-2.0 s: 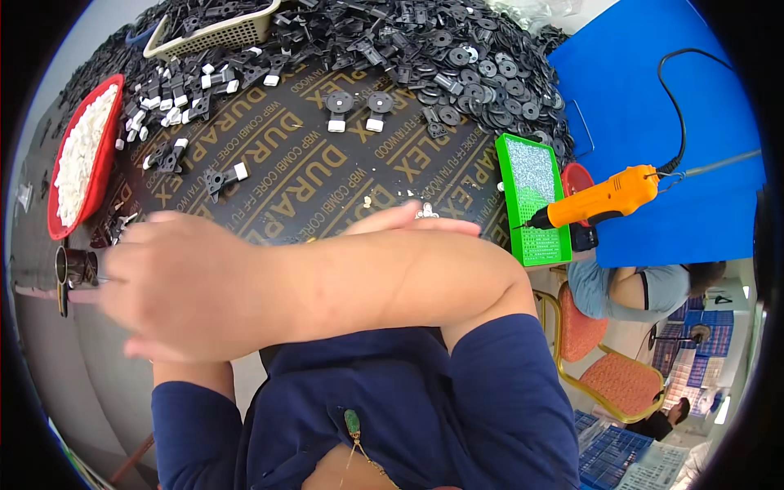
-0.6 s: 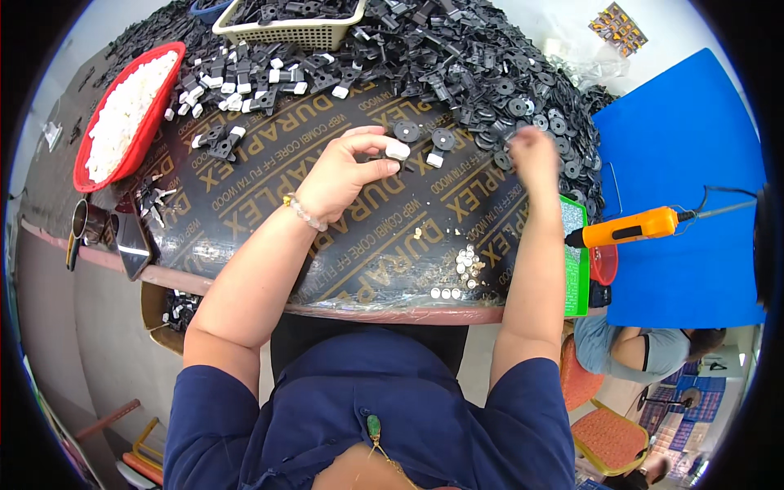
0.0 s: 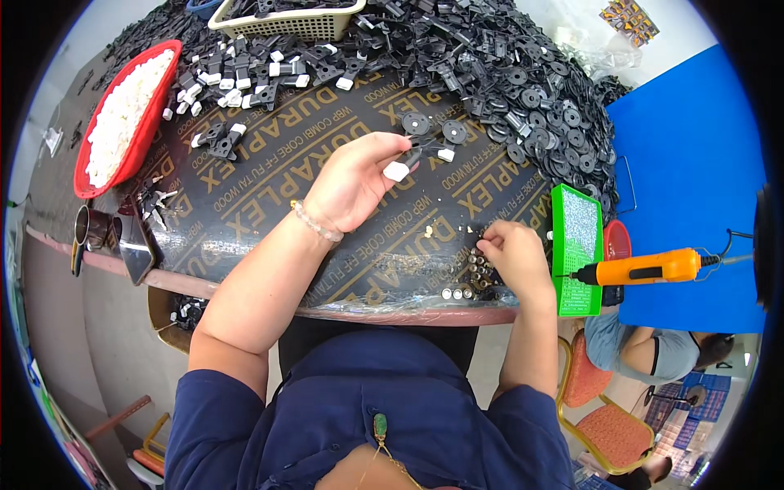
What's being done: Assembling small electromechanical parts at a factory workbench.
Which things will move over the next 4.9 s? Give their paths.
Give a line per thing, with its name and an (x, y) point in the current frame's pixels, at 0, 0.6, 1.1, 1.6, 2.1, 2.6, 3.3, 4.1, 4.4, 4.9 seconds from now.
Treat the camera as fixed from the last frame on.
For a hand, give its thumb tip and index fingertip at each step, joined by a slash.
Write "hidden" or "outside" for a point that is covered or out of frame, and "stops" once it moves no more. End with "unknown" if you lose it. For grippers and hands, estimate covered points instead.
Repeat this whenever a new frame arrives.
black bracket with white tip: (404, 163) (427, 185) (422, 192) (410, 183) (404, 177) (403, 168) (410, 187) (492, 168) (476, 155) (476, 155)
black plastic disc: hidden hidden hidden (551, 144) (527, 144) (478, 170) (420, 171) (501, 152) (489, 139) (489, 139)
black bracket with white tip: (228, 140) (228, 140) (228, 140) (228, 140) (228, 140) (228, 140) (228, 140) (228, 140) (277, 143) (362, 154)
left hand: (386, 141)/(405, 136) (419, 186)/(421, 153) (422, 191)/(430, 172) (416, 179)/(415, 163) (407, 168)/(410, 153) (391, 155)/(403, 145) (400, 163)/(414, 152) (328, 119)/(320, 86) (310, 140)/(298, 107) (356, 154)/(336, 124)
right hand: (485, 244)/(490, 240) (484, 222)/(484, 218) (453, 189)/(449, 181) (548, 155)/(562, 141) (539, 144)/(538, 136) (483, 176)/(484, 150) (423, 189)/(421, 149) (494, 163)/(502, 139) (500, 147)/(510, 127) (491, 266)/(491, 256)

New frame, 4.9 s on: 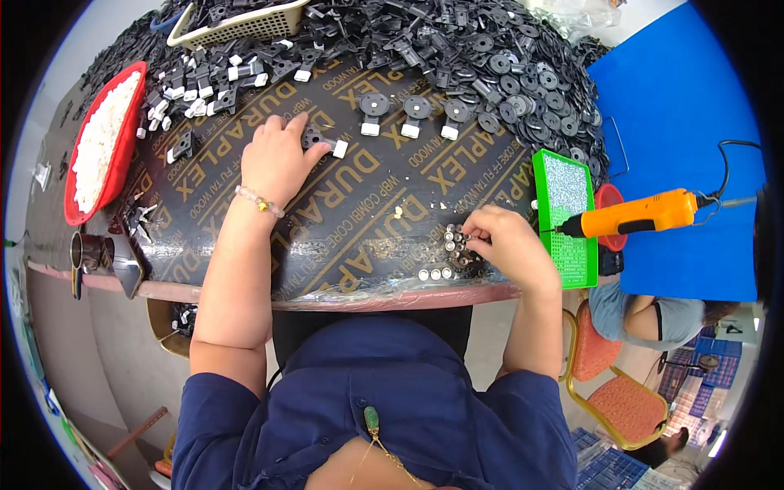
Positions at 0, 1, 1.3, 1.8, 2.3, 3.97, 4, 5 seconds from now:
black bracket with white tip: (322, 143) (363, 151) (371, 155) (357, 153) (359, 153) (312, 77) (313, 84) (328, 111)
black plastic disc: hidden hidden hidden (493, 116) (417, 116) (323, 61) (325, 68) (330, 94)
black bracket with white tip: (294, 73) (294, 73) (294, 73) (294, 73) (294, 73) (294, 73) (294, 73) (389, 176)
left hand: (320, 144)/(298, 117) (377, 162)/(370, 128) (382, 165)/(380, 134) (362, 144)/(367, 134) (361, 140)/(369, 130) (276, 109)/(284, 102) (281, 108)/(292, 98) (388, 175)/(399, 154)
right hand: (472, 243)/(470, 232) (381, 135)/(381, 134) (398, 132)/(391, 126) (487, 125)/(497, 112) (417, 139)/(420, 99) (308, 80)/(311, 38) (312, 93)/(311, 48) (419, 184)/(421, 183)

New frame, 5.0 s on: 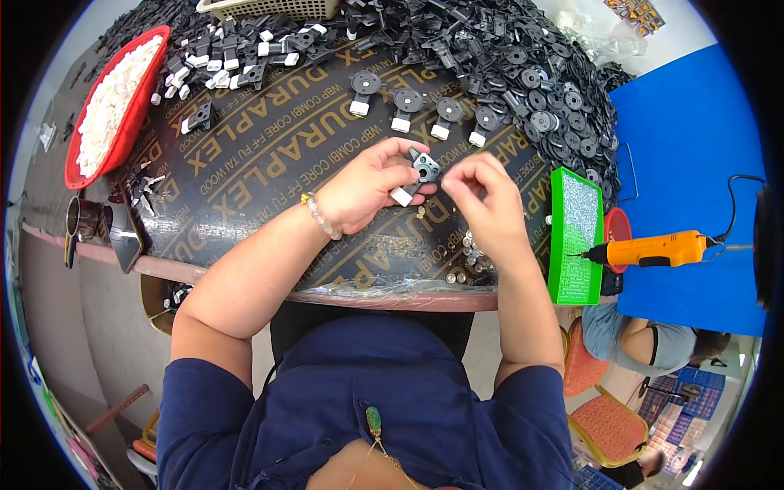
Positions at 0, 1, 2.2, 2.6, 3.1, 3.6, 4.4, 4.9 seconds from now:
black bracket with white tip: (416, 174) (397, 157) (405, 174) (514, 155) (505, 149) stops
black plastic disc: hidden (506, 116) (417, 153) (524, 144) (514, 136) stops
black bracket with white tip: (283, 59) (283, 59) (283, 59) (283, 59) (300, 112) (410, 167) (408, 168) (400, 155)
black plastic disc: hidden hidden hidden hidden hidden hidden (540, 121) (522, 110)
left hand: (417, 173)/(429, 153) (403, 151)/(408, 135) (396, 136)/(415, 130) (333, 90)/(314, 58) (284, 119)/(289, 97) (419, 178)/(413, 144) (418, 165)/(412, 150) (405, 151)/(409, 139)
right hand: (448, 186)/(450, 186) (521, 120)/(519, 117) (427, 170)/(423, 131) (525, 155)/(527, 122) (506, 199)/(506, 189) (482, 224)/(484, 218) (537, 135)/(546, 123) (539, 115)/(531, 115)

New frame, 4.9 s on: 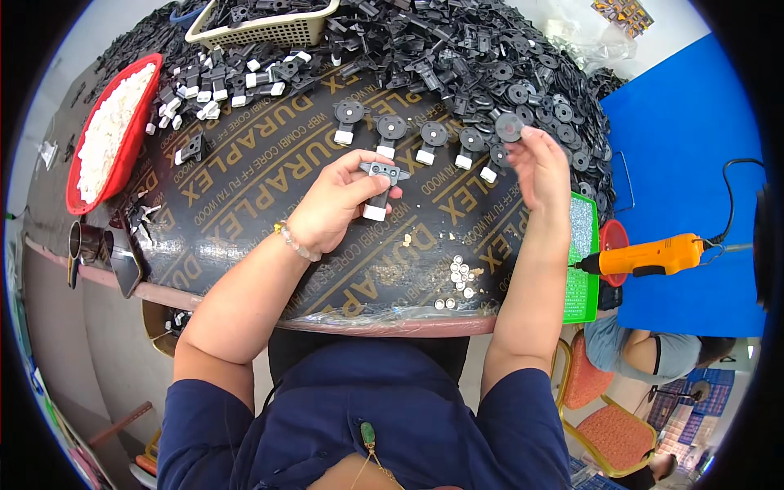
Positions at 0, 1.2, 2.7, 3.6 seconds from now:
black bracket with white tip: (381, 185) (379, 173) (308, 126) (314, 127)
black plastic disc: (510, 127) (426, 175) (315, 109) (317, 109)
left hand: (388, 179)/(393, 166) (363, 161)/(384, 149) (298, 127)/(305, 108) (142, 355)/outside
right hand: (527, 132)/(519, 132) (416, 198)/(419, 157) (366, 132)/(369, 91) (542, 285)/(552, 251)

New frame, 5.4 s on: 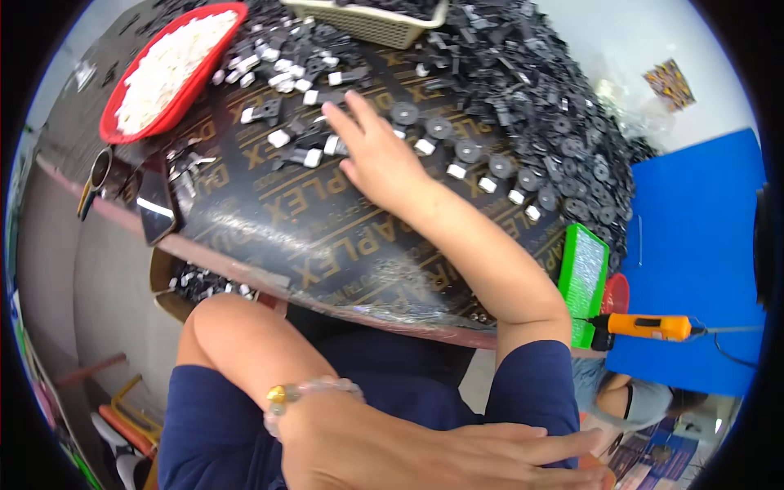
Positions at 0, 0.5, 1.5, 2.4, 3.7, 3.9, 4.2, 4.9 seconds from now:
black bracket with white tip: (325, 97) (525, 201) (484, 214) (476, 234) (478, 241) (474, 243) (473, 239) (469, 227)
black plastic disc: hidden hidden hidden hidden hidden hidden (574, 197) (526, 238)
left hand: outside/(579, 475) (475, 360)/(515, 361) (465, 221)/(483, 194) (477, 236)/(482, 215) (473, 244)/(483, 223) (472, 241)/(482, 223) (475, 231)/(479, 223) (471, 217)/(474, 208)
right hand: (347, 163)/(330, 109) (501, 223)/(521, 196) (516, 281)/(515, 274) (500, 287)/(504, 286) (494, 255)/(496, 246) (486, 246)/(487, 235) (567, 211)/(575, 198) (530, 234)/(526, 226)

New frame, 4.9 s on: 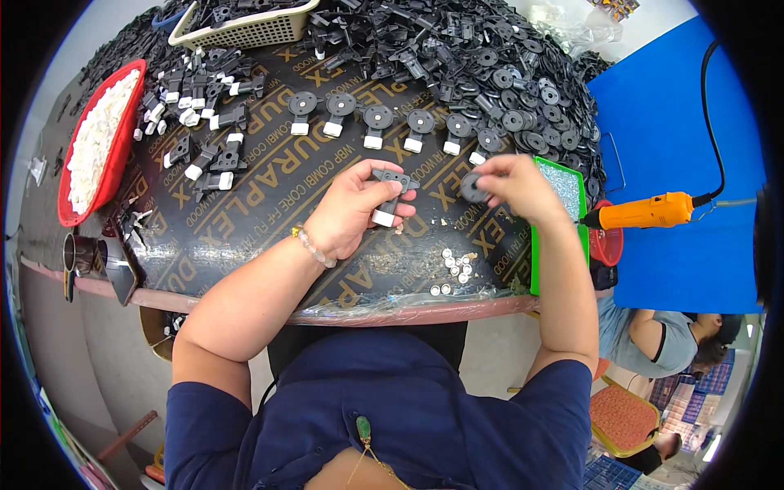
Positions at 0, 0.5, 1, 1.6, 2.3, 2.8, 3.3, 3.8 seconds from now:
black bracket with white tip: (390, 195) (391, 190) (395, 196) (387, 202) (330, 165) (330, 155) stops
black plastic disc: (475, 187) (461, 207) (426, 183) (394, 176) (338, 145) (335, 136) stops
black bracket with white tip: hidden hidden hidden (318, 48) (318, 48) (321, 25) (343, 95) (396, 182)
left hand: (397, 184)/(402, 173) (378, 170)/(398, 165) (379, 174)/(401, 169) (373, 160)/(397, 160) (423, 250)/(444, 211) (419, 239)/(431, 188) (356, 146)/(314, 119) (396, 173)/(403, 155)
right hand: (481, 181)/(475, 175) (468, 230)/(458, 194) (426, 205)/(433, 165) (396, 202)/(395, 157) (338, 158)/(343, 129) (316, 55)/(327, 30) (352, 70)/(354, 68) (488, 226)/(488, 221)

